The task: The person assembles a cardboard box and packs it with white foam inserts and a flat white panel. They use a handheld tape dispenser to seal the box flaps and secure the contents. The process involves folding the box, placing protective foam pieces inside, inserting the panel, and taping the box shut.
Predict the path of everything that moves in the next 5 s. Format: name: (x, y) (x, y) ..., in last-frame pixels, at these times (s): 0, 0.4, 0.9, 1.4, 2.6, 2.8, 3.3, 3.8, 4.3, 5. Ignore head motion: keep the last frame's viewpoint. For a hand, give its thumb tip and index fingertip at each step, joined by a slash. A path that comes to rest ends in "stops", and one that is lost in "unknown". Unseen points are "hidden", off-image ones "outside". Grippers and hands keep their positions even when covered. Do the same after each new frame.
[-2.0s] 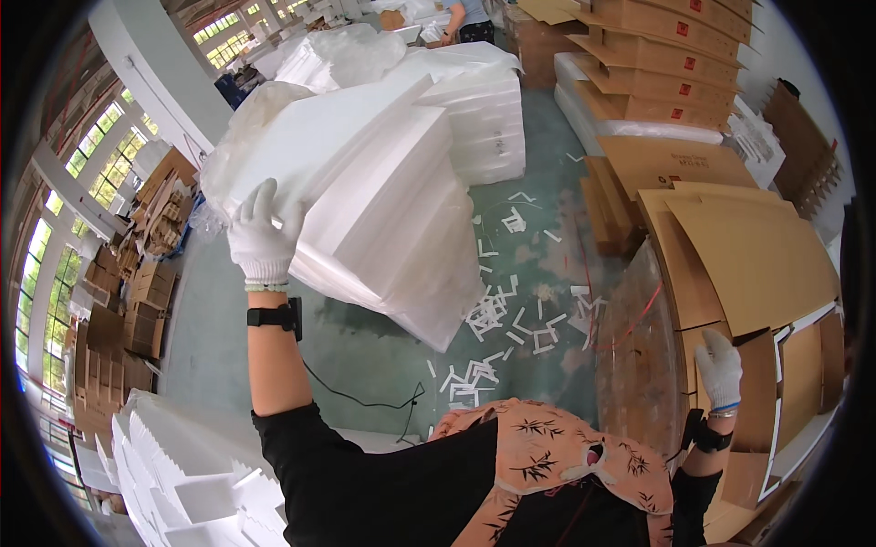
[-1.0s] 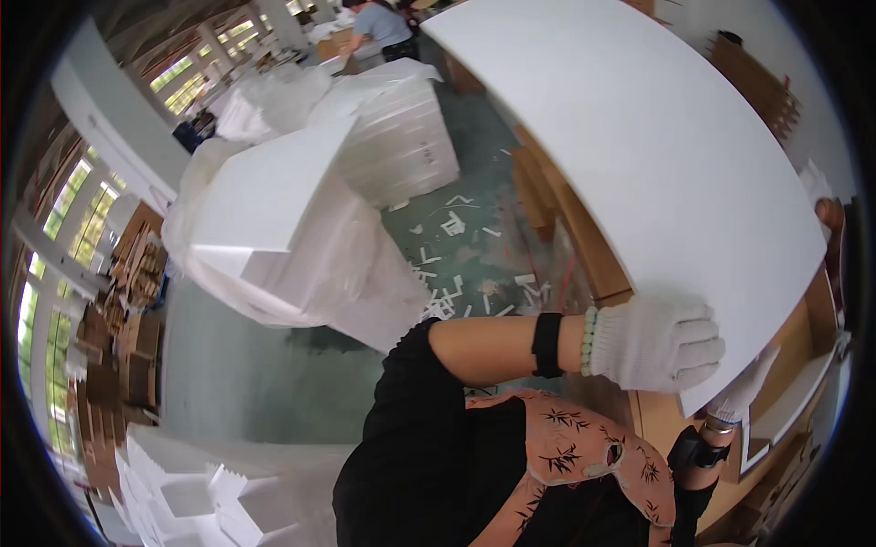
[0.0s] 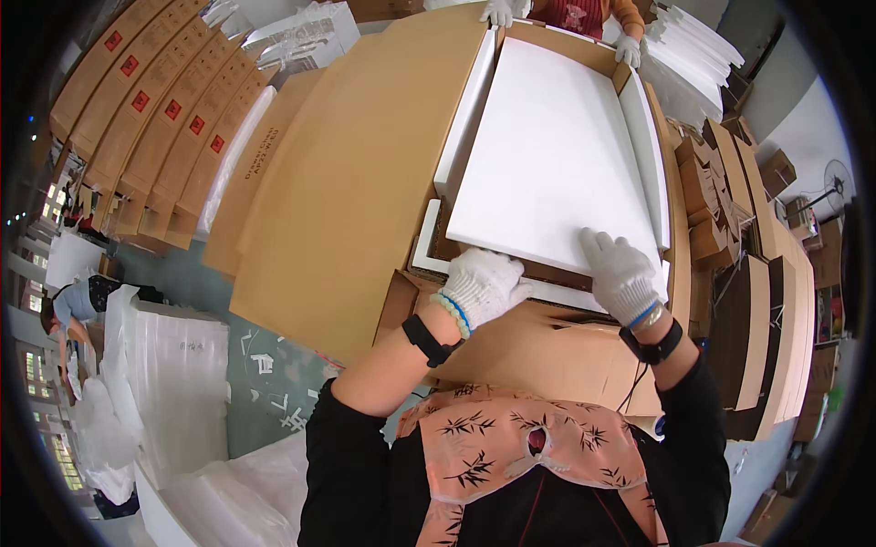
large white foam sheet: (554, 157) (525, 157) (536, 169) (531, 167) hidden hidden hidden hidden hidden hidden
foam-lined cardboard box: (534, 171) (534, 171) (534, 171) (534, 171) (327, 213) (198, 225) stops
fold-up cardboard box blank: (561, 349) (561, 349) (561, 349) (561, 349) (561, 349) (561, 349) (561, 349) (405, 206) (382, 223) (425, 236)
left hand: (522, 285)/(504, 276) (498, 314)/(496, 287) (380, 410)/(377, 400) (394, 397)/(393, 390) (310, 388)/(309, 388) (324, 407)/(324, 407) (321, 410)/(324, 408) (297, 357)/(296, 350) (260, 299)/(261, 289) (243, 369)/(228, 345)
right hand: (603, 272)/(588, 233) (552, 267)/(508, 254) (625, 286)/(617, 282) (585, 274)/(566, 252) (515, 409)/(515, 391) (437, 374)/(434, 348) (391, 361)/(370, 332) (428, 309)/(437, 303) (433, 307)/(443, 297) (499, 301)/(503, 286)

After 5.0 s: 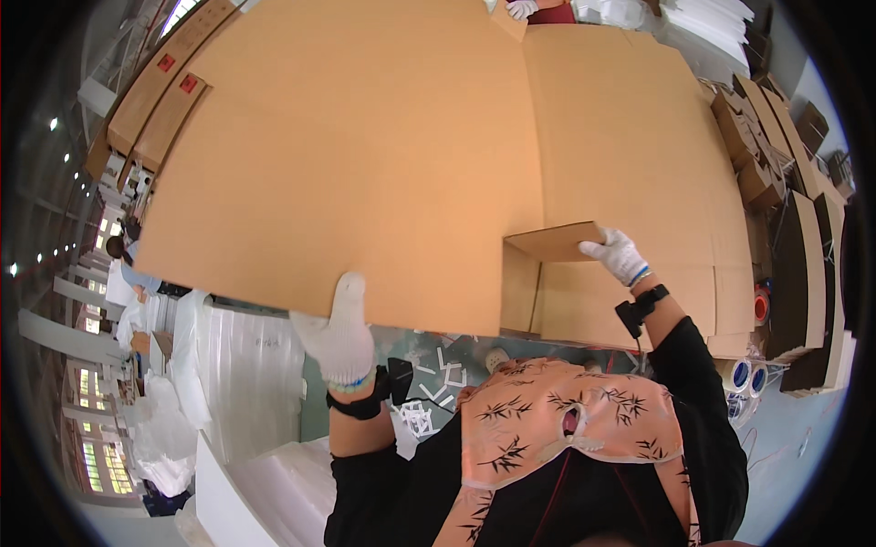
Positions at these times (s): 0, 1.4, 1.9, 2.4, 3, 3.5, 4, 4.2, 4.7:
fold-up cardboard box blank: (513, 164) (638, 200) (651, 197) (672, 200) (663, 197) (658, 195) (663, 201) (667, 218) (624, 204)
orange and blue tape dispenser: (761, 304) (761, 304) (761, 304) (761, 304) (761, 304) (763, 304) (749, 253) (744, 332) hidden
left hand: (354, 272)/(341, 251) (534, 209)/(495, 210) (543, 213)/(531, 213) (530, 208)/(517, 211) (543, 218)/(557, 176) (541, 225)/(557, 181) (546, 225)/(564, 180) (556, 230)/(570, 183) (568, 206)/(593, 193)
right hand: (579, 245)/(581, 235) (721, 258)/(738, 262) (743, 264)/(756, 268) (736, 263)/(730, 246) (754, 299)/(762, 296) (762, 314)/(757, 312) (751, 240)/(740, 231) (743, 330)/(732, 309) (701, 298)/(708, 291)

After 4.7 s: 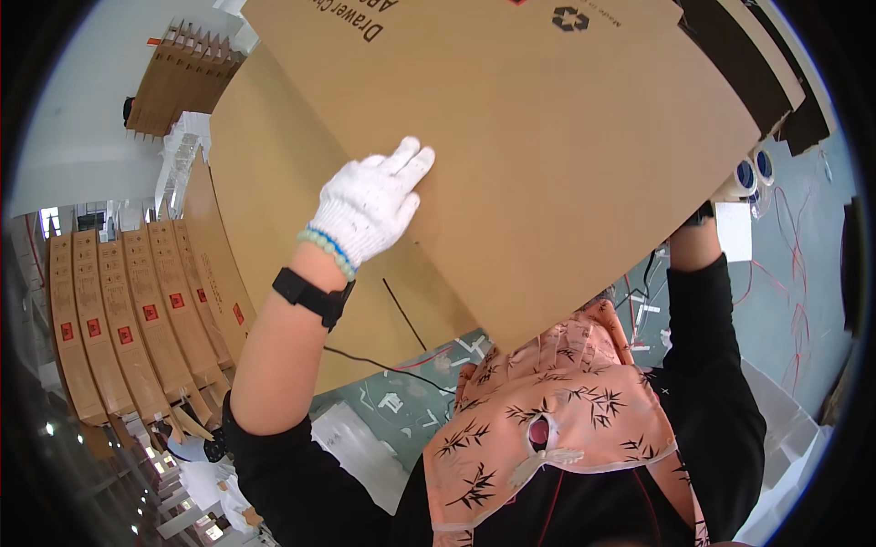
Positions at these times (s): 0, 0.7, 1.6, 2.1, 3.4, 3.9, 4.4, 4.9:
fold-up cardboard box blank: (465, 137) (524, 154) (480, 98) (402, 67) (425, 81) (433, 73) (449, 54) (424, 88)
orange and blue tape dispenser: hidden hidden (648, 301) (727, 109) (723, 97) stops
folded cardboard corner piece: hidden hidden hidden hidden outside outside outside (595, 32)
folded cardboard corner piece: hidden hidden hidden hidden hidden hidden outside (602, 32)
left hand: (407, 199)/(422, 156) (442, 175)/(457, 135) (538, 274)/(516, 208) (409, 310)/(390, 301) (395, 371)/(423, 367) (401, 362)/(428, 365) (410, 320)/(432, 322) (383, 317)/(333, 304)
right hand: (644, 141)/(647, 125) (395, 220)/(401, 200) (662, 307)/(653, 293) (740, 118)/(742, 114) (675, 20)/(673, 24) outside outside (619, 54)/(620, 69)

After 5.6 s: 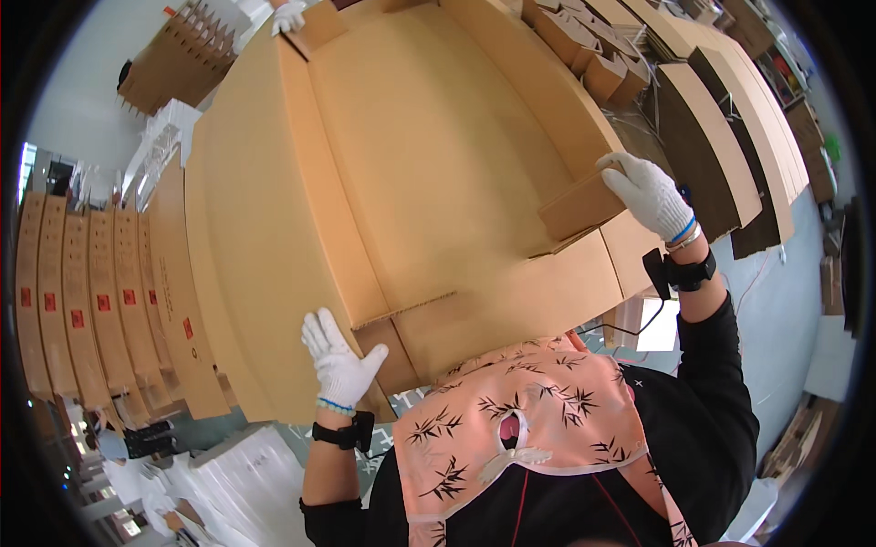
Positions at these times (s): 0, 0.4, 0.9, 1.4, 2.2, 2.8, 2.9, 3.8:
fold-up cardboard box blank: (424, 171) (433, 141) (432, 146) (442, 151) (417, 176) stops
folded cardboard corner piece: (582, 208) (387, 284) (392, 284) (382, 291) (367, 301) stops
folded cardboard corner piece: (589, 202) (393, 278) (418, 268) (579, 225) (598, 199) stops
left hand: (381, 349)/(318, 309) (368, 309)/(324, 276) (372, 299)/(330, 261) (384, 328)/(368, 307) (280, 321)/(294, 299) (295, 330)/(295, 304) (281, 323)/(289, 300) (281, 318)/(287, 301)
right hand: (609, 175)/(606, 169) (382, 268)/(392, 256) (409, 243)/(407, 230) (577, 210)/(608, 212) (733, 203)/(744, 202) (735, 196)/(751, 195) (732, 202)/(743, 205) (771, 172)/(773, 161)

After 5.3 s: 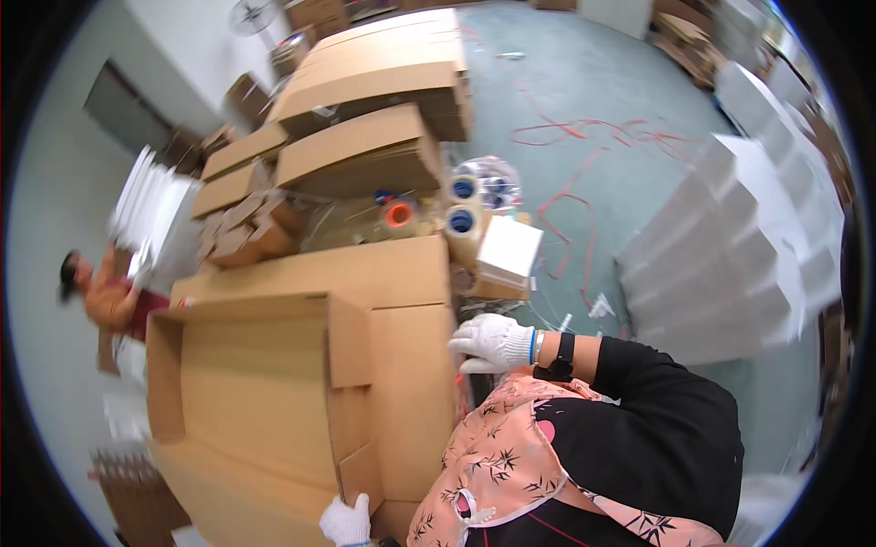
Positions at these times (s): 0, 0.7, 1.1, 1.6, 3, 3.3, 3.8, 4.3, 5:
white foam corner protector: hidden (816, 271) (812, 278) (765, 201) (345, 533) (346, 514) (338, 520) stops
white foam corner protector: hidden (825, 269) (822, 276) (778, 185) (327, 473) (329, 463) (295, 390) (321, 304) (321, 306)
small white foam block: (511, 248) (511, 248) (511, 248) (511, 248) hidden hidden hidden hidden (530, 224)
left hand: (364, 501)/(346, 506) (350, 494)/(307, 503) (351, 485)/(310, 497) (348, 489)/(307, 491) (371, 534)/(369, 529) (361, 514)/(331, 526) (367, 516)/(334, 529) (379, 529)/(347, 542) outside
right hand: (466, 370)/(454, 345) (828, 277)/(837, 281) (828, 286)/(837, 298) (786, 237)/(776, 234) (314, 493)/(312, 511) (328, 493)/(309, 499) (280, 374)/(256, 391) (344, 291)/(317, 282) (551, 246)/(558, 258)

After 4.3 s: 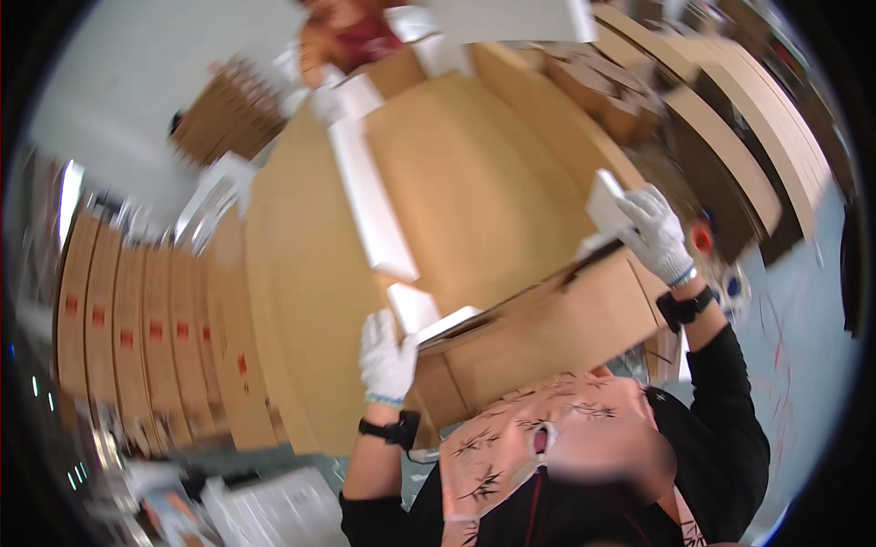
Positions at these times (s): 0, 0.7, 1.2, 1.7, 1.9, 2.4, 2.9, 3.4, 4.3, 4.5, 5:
small white foam block: hidden (701, 353) (750, 367) (544, 260) (526, 277) (515, 277) stops
long creased cardboard strip: (761, 157) (761, 157) (761, 157) (761, 157) (761, 157) (761, 157) (758, 151) (766, 152) (481, 271) (477, 207) (521, 254)
left hand: (413, 337)/(382, 314) (378, 341)/(355, 314) (386, 343)/(364, 315) (414, 323)/(384, 296) (424, 313)/(395, 286) (394, 329)/(374, 308) (364, 351)/(321, 343) (357, 352)/(317, 350) (287, 295)/(297, 279) (295, 287)/(305, 279) (404, 269)/(396, 263)
right hand: (628, 231)/(626, 204) (684, 378)/(674, 388) (730, 407)/(728, 404) (595, 228)/(578, 211) (571, 252)/(553, 244) (629, 283)/(626, 257) (787, 255)/(799, 259) (802, 237)/(803, 239) (713, 290)/(668, 240) (647, 239)/(634, 205) (607, 181)/(604, 134)

